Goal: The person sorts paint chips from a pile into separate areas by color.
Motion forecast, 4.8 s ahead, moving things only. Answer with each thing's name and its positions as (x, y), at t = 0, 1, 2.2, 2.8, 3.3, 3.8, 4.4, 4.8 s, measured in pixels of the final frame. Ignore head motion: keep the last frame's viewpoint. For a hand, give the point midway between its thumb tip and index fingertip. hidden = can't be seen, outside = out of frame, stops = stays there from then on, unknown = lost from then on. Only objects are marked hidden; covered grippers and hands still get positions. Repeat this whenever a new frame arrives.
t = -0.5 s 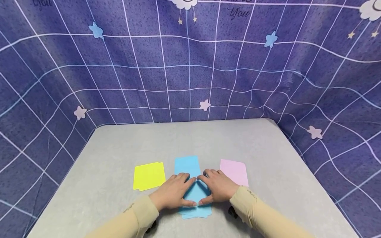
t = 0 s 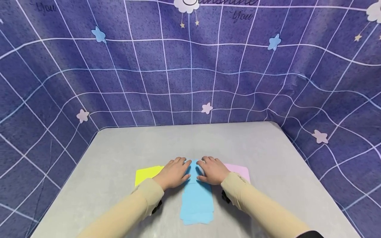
blue paint chip: (193, 171) (192, 171) (192, 174) (193, 178) (197, 190) (202, 196) (201, 201) (201, 201)
left hand: (187, 168) (187, 171) (187, 174) (189, 177) (193, 188) (196, 193) (186, 166) (185, 170)
right hand: (193, 171) (189, 173) (188, 174) (190, 178) (193, 190) (196, 194) (196, 169) (194, 167)

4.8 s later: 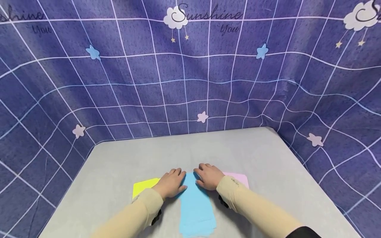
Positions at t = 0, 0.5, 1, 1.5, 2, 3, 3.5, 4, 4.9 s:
blue paint chip: (190, 181) (190, 181) (190, 181) (190, 186) (191, 186) (192, 185) (193, 186) (194, 192) (197, 206)
left hand: (182, 180) (184, 185) (186, 186) (186, 185) (187, 185) (188, 184) (188, 185) (189, 191) (188, 196)
right hand: (191, 176) (189, 180) (187, 184) (187, 186) (187, 186) (188, 184) (189, 186) (190, 193) (194, 198)

